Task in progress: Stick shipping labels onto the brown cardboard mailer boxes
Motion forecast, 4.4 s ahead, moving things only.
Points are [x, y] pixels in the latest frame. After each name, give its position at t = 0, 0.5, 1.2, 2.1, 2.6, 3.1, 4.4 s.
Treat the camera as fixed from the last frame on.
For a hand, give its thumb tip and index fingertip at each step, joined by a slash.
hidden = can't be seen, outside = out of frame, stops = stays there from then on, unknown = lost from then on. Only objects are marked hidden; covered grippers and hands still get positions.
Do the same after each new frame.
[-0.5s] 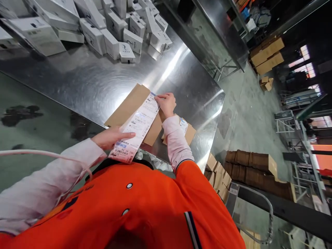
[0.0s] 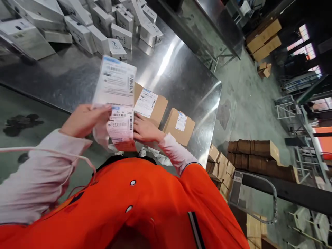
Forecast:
strip of shipping labels: [117, 100] [134, 88] [138, 135] [139, 128] [130, 101] [131, 93] [127, 141]
flat brown cardboard mailer: [147, 111] [181, 111] [181, 127] [181, 127] [181, 127] hidden hidden
flat brown cardboard mailer: hidden [133, 109] [133, 109] [133, 109] [133, 109] [184, 121] [183, 125]
left hand: [113, 111]/[112, 114] [131, 106]/[129, 102] [140, 131]/[134, 123] [140, 141]/[138, 137] [124, 106]/[122, 107] [129, 112]/[126, 108] [123, 157]/[120, 154]
right hand: [128, 124]/[127, 117] [188, 123]/[191, 119] [138, 125]/[139, 121] [155, 95]/[158, 93] [140, 127]/[140, 122] [188, 126]/[193, 123] [150, 96]/[156, 90]

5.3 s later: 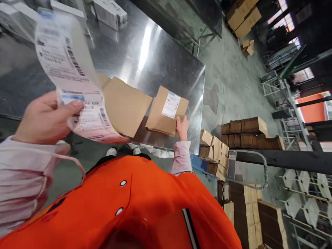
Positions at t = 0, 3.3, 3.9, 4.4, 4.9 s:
strip of shipping labels: [75, 83] outside [81, 136] [110, 130] [112, 121]
left hand: [91, 103]/[87, 99] outside [80, 124]/[87, 127] [113, 138]/[115, 135] [111, 137]/[111, 134]
right hand: [175, 114]/[178, 111] [18, 176]/outside [87, 122]/[81, 123] [118, 101]/[120, 101] [126, 87]/[129, 88]

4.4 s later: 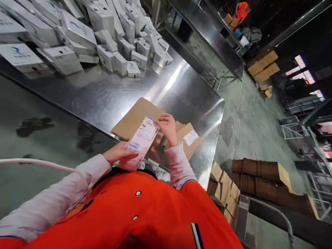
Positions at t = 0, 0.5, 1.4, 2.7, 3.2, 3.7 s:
strip of shipping labels: [140, 143] [142, 135] hidden [135, 136] [129, 114] hidden
flat brown cardboard mailer: [137, 121] [137, 121] [188, 131] [185, 138] [185, 138] hidden
flat brown cardboard mailer: hidden hidden [143, 122] [143, 122] [143, 122] [188, 130]
right hand: [153, 120]/[154, 121] [160, 109]/[162, 110] [188, 140]/[191, 136] [162, 113]/[165, 113] [137, 136]/[137, 129] [189, 142]/[195, 141]

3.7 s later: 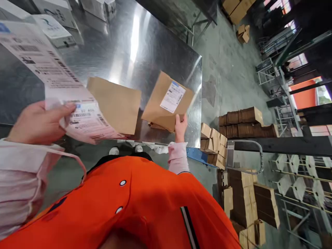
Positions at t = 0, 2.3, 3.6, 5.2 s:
strip of shipping labels: hidden [89, 87] [114, 121] hidden
flat brown cardboard mailer: [168, 102] [183, 112] hidden hidden
flat brown cardboard mailer: [116, 105] hidden [165, 107] hidden
flat brown cardboard mailer: hidden [125, 104] [125, 104] [164, 101]

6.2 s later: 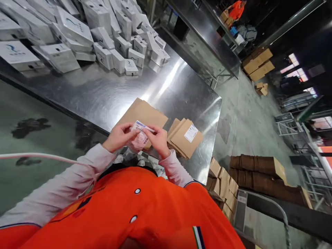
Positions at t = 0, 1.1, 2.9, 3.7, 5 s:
strip of shipping labels: [139, 136] [139, 135] [144, 125] [135, 140] [139, 115]
flat brown cardboard mailer: hidden hidden [156, 128] [156, 128] [189, 136]
left hand: [142, 131]/[138, 129] [142, 141]/[141, 139] [145, 137]/[140, 131] [138, 144]/[138, 141] [142, 122]/[137, 119]
right hand: [143, 129]/[143, 128] [156, 113]/[157, 114] [160, 137]/[162, 135] [154, 116]/[155, 117] [178, 137]/[185, 136]

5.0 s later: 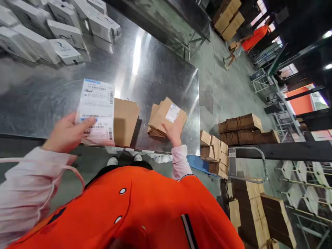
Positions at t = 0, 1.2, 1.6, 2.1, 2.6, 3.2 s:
strip of shipping labels: [96, 113] [112, 134] [82, 163] [93, 147] [104, 131] [109, 141]
flat brown cardboard mailer: [124, 122] [124, 122] [124, 122] [110, 123] [164, 123] [164, 123]
left hand: [103, 120]/[98, 118] [109, 143]/[114, 136] [84, 170]/[89, 165] unknown
right hand: [157, 123]/[165, 120] [123, 104]/[125, 105] [109, 113]/[114, 102] [129, 128]/[133, 123] [134, 132]/[138, 120] [113, 134]/[112, 136]

